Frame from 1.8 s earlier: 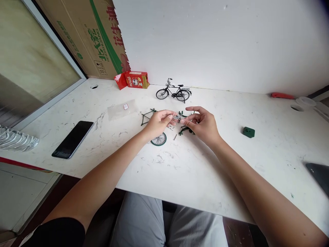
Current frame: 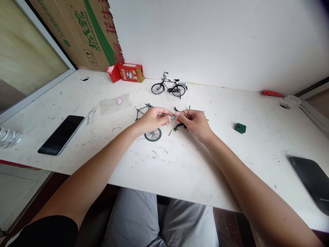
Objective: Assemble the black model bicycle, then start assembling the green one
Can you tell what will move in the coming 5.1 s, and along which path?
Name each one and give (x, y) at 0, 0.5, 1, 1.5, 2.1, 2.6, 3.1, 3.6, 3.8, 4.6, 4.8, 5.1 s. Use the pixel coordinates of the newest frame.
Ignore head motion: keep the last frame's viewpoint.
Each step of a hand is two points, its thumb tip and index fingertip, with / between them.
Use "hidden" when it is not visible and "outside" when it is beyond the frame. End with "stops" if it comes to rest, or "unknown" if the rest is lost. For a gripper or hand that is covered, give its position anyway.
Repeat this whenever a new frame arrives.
silver model handlebar: (172, 117) (161, 103) (157, 100) (157, 101) (160, 102) (161, 104) (159, 103) (166, 112) (170, 114) (171, 117) stops
small black-handled screwdriver: (186, 114) (180, 119) (177, 125) (177, 126) (175, 128) (178, 122) (181, 117) (184, 110) (184, 110) (184, 112) (186, 119) (186, 120)
left hand: (171, 118)/(173, 117) (161, 106)/(164, 111) (157, 104)/(157, 109) (155, 104)/(156, 109) (157, 104)/(158, 109) (157, 105)/(159, 110) (158, 105)/(161, 111) (166, 111)/(169, 115) (170, 115)/(170, 121) (173, 120)/(168, 124) stops
right hand: (175, 113)/(178, 123) (173, 119)/(175, 123) (173, 124)/(170, 121) (172, 125)/(168, 123) (170, 125)/(167, 124) (169, 125)/(169, 126) (171, 125)/(173, 125) (178, 117)/(178, 118) (179, 114)/(180, 117) (176, 117)/(176, 118) stops

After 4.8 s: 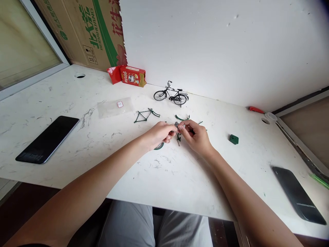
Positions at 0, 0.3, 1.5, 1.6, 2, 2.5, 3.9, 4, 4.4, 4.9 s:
small black-handled screwdriver: (190, 129) (190, 130) (187, 131) (186, 132) (187, 131) (188, 133) (190, 133) (190, 133) (194, 131) (195, 124)
right hand: (180, 127)/(179, 128) (180, 128)/(178, 129) (180, 129)/(178, 129) (180, 130)/(178, 129) (179, 130)/(178, 129) (180, 132)/(177, 130) (179, 131)/(177, 131) (179, 131)/(177, 130) (183, 129)/(180, 127) (192, 120)/(184, 116)

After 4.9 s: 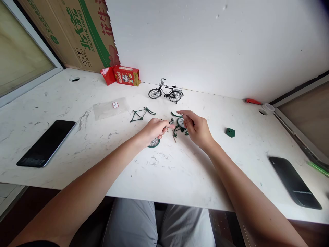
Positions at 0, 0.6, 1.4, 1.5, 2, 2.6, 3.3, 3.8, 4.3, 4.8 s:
silver model handlebar: (169, 126) (169, 126) (171, 129) (172, 129) (172, 129) (170, 123) (170, 121) (166, 116) (167, 117) (168, 114)
small black-handled screwdriver: (189, 119) (191, 115) (180, 123) (180, 124) (180, 125) (180, 124) (180, 123) (176, 121) (177, 121) (178, 119)
left hand: (170, 126)/(172, 129) (170, 125)/(173, 129) (171, 130)/(163, 133) (171, 131)/(163, 133) (172, 130)/(164, 134) (169, 125)/(167, 131) (169, 123)/(166, 131) (167, 118)/(168, 124) (168, 119)/(170, 122) (170, 118)/(172, 116)
right hand: (185, 116)/(179, 112) (188, 115)/(180, 117) (183, 121)/(181, 120) (182, 121)/(180, 120) (183, 121)/(176, 120) (178, 127)/(178, 124) (180, 119)/(191, 131) (178, 123)/(179, 130) (180, 120)/(181, 127) (181, 118)/(182, 128)

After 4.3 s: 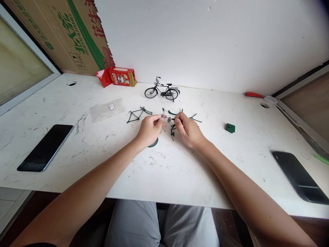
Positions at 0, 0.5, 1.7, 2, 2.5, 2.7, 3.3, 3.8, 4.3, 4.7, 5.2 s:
left hand: (164, 118)/(167, 121) (166, 117)/(168, 114) (163, 109)/(165, 117) (161, 109)/(164, 115) (163, 109)/(165, 116) (164, 110)/(165, 115) (163, 113)/(163, 114) (165, 116)/(167, 115) (163, 116)/(165, 114) (161, 116)/(166, 114) (162, 115)/(168, 114)
right hand: (175, 118)/(177, 125) (176, 116)/(179, 126) (176, 117)/(171, 112) (174, 120)/(169, 115) (174, 119)/(169, 116) (174, 120)/(169, 117) (174, 119)/(169, 118) (178, 115)/(173, 122) (174, 119)/(176, 121) (173, 119)/(176, 123) (177, 116)/(173, 128)

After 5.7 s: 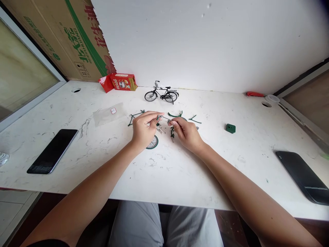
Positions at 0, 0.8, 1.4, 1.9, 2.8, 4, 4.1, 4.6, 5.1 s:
silver model handlebar: (158, 119) (157, 119) (157, 117) (157, 118) (159, 119) (159, 121) (159, 121) (154, 112) (165, 121)
small black-handled screwdriver: (170, 120) (169, 121) (168, 121) (168, 122) (173, 123) (169, 124) (169, 125) (181, 118) (181, 120)
left hand: (160, 116)/(165, 114) (160, 116)/(165, 114) (160, 115)/(164, 113) (159, 117)/(163, 114) (162, 119)/(164, 117) (162, 119)/(166, 117) (162, 119)/(167, 117) (160, 112)/(160, 113) (169, 119)/(168, 122)
right hand: (173, 122)/(170, 126) (172, 117)/(171, 135) (170, 122)/(170, 127) (171, 121)/(166, 131) (171, 122)/(173, 125) (170, 120)/(171, 132) (171, 120)/(171, 132) (174, 117)/(179, 125) (168, 125)/(179, 126)

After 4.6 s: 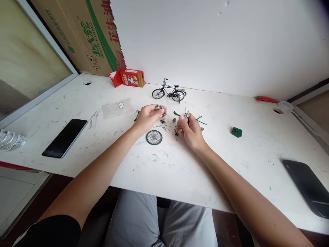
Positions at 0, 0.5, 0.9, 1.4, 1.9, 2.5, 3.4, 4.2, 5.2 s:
silver model handlebar: (161, 109) (171, 118) (172, 119) (173, 118) (172, 119) (172, 122) (173, 119) (182, 117) (180, 118)
green model bicycle frame: (138, 115) (138, 115) (138, 115) (138, 115) (138, 115) (138, 115) (144, 110) (172, 115) (171, 118)
left hand: (167, 109)/(166, 111) (175, 117)/(174, 120) (175, 115)/(173, 118) (175, 117)/(173, 115) (173, 113)/(174, 116) (173, 118)/(174, 119) (148, 113)/(150, 108) (171, 113)/(172, 109) (171, 115)/(174, 114)
right hand: (180, 115)/(185, 124) (173, 123)/(185, 125) (175, 124)/(185, 126) (176, 123)/(187, 128) (178, 121)/(187, 125) (171, 124)/(184, 126) (174, 120)/(186, 122) (183, 116)/(187, 120) (181, 121)/(187, 123)

